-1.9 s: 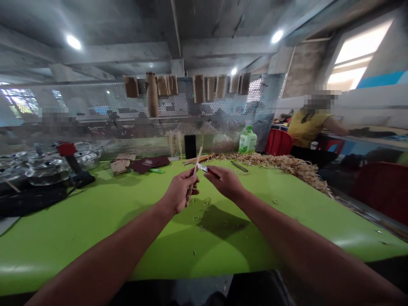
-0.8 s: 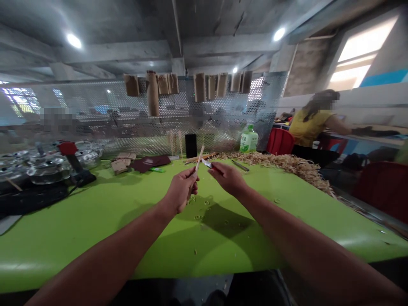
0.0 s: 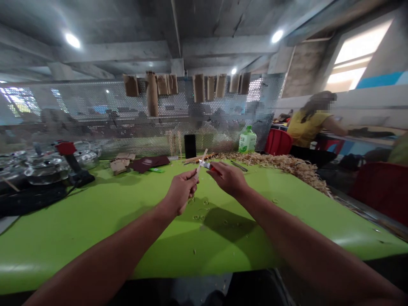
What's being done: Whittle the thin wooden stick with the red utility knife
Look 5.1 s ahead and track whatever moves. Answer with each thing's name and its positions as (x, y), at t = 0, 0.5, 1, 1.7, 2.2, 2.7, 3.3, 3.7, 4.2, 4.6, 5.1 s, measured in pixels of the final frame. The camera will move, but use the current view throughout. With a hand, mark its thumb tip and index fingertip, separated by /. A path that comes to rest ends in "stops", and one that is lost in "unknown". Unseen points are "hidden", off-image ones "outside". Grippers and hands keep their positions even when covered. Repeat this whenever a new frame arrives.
thin wooden stick: (198, 170) (194, 169) (197, 170) (195, 169) (206, 173) (195, 170) (203, 173) (195, 171) (196, 169) (198, 172) (194, 172)
red utility knife: (212, 168) (207, 173) (211, 168) (206, 175) (243, 152) (207, 174) (233, 152) (210, 172) (208, 172) (215, 166) (214, 167)
left hand: (200, 179)/(203, 172) (196, 176)/(199, 172) (199, 177)/(202, 173) (197, 175)/(199, 173) (204, 183)/(208, 175) (197, 175)/(200, 174) (203, 181)/(207, 175) (195, 175)/(199, 169) (199, 174)/(201, 177) (200, 177)/(203, 180) (196, 175)/(197, 164)
right hand: (210, 169)/(210, 167) (204, 177)/(202, 175) (210, 170)/(208, 167) (204, 178)/(204, 181) (235, 151)/(235, 158) (204, 177)/(205, 180) (229, 155)/(230, 162) (207, 174)/(207, 175) (205, 176)/(206, 175) (212, 167)/(212, 165) (211, 170)/(211, 172)

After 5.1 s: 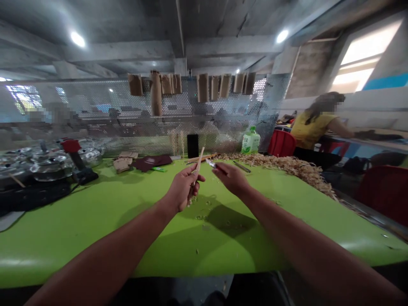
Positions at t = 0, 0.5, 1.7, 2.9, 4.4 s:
red utility knife: (217, 167) (210, 175) stops
left hand: (199, 175)/(200, 164) (200, 175)/(202, 177) (200, 174)/(202, 172) stops
right hand: (214, 170)/(214, 172) (207, 178)/(208, 181) (205, 177)/(206, 179) (208, 175)/(207, 174) (207, 176)/(207, 178)

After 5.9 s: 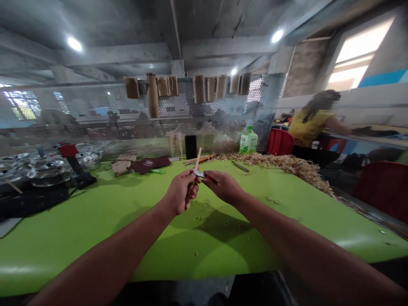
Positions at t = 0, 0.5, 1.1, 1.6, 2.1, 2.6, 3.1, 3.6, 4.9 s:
thin wooden stick: (195, 172) (198, 170) (193, 172) (197, 171) (197, 171) (195, 171) (193, 170) (187, 167) (186, 169)
red utility knife: (207, 177) (212, 171) (212, 171) (210, 174) (229, 163) (211, 174) (219, 171) (212, 187) (213, 187)
left hand: (197, 175)/(199, 177) (200, 176)/(201, 181) (196, 174)/(199, 167) (200, 175)/(200, 178) (198, 175)/(201, 169) (198, 172)/(200, 167) (199, 174)/(200, 171) (201, 172)/(198, 168) (193, 166)/(197, 168)
right hand: (203, 180)/(206, 184) (207, 175)/(207, 173) (209, 173)/(210, 177) (205, 178)/(206, 179) (223, 161)/(226, 165) (207, 177)/(206, 176) (209, 171)/(216, 176) (202, 184)/(207, 192) (205, 179)/(210, 192)

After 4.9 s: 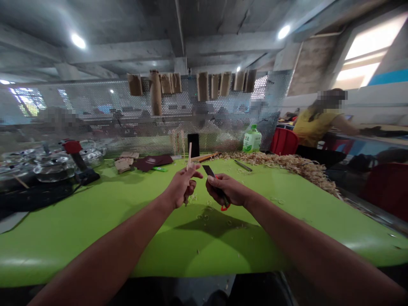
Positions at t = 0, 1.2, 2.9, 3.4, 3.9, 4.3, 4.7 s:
thin wooden stick: (189, 167) (212, 179) hidden (200, 167) (198, 169) (196, 168) (201, 167)
red utility knife: (216, 186) (232, 167) (214, 172) (213, 173) (217, 169) (230, 159) (213, 174)
left hand: (196, 164)/(200, 167) (210, 183)/(215, 185) unknown
right hand: (208, 178)/(213, 191) (220, 163)/(224, 165) (209, 175)/(213, 178) (208, 176)/(212, 177) (211, 172)/(214, 171) (224, 161)/(226, 166) (208, 176)/(211, 180)

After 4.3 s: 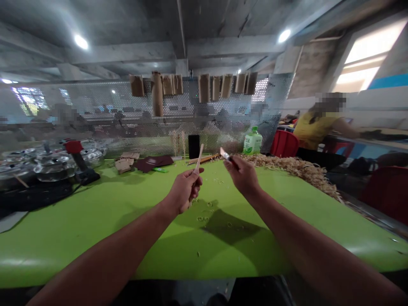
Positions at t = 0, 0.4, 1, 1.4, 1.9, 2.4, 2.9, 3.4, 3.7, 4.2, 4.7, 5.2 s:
thin wooden stick: (197, 169) (201, 168) (202, 171) (203, 173) (202, 174) (204, 173) (205, 176) (202, 172) (202, 173) (211, 178) (205, 174) (204, 175)
red utility knife: (231, 161) (213, 175) (226, 160) (228, 161) (226, 163) (224, 162) (256, 154) (214, 173) (212, 175) (246, 153) (225, 165) (220, 168)
left hand: (200, 171)/(204, 173) (203, 174)/(206, 176) (204, 177)/(209, 174) (204, 177)/(209, 174) (203, 178)/(208, 177) (204, 178)/(209, 176) (205, 182)/(211, 181) (205, 179)/(207, 178) (204, 179)/(206, 181) (208, 186)/(214, 181) (205, 180)/(210, 177) (206, 180)/(210, 178)
right hand: (224, 162)/(226, 168) (209, 177)/(211, 182) (220, 165)/(222, 166) (222, 164)/(224, 166) (223, 164)/(224, 168) (220, 165)/(223, 166) (249, 148)/(249, 158) (210, 176)/(212, 178) (208, 178)/(212, 180) (237, 154)/(239, 162) (219, 167)/(224, 173) (217, 170)/(218, 171)

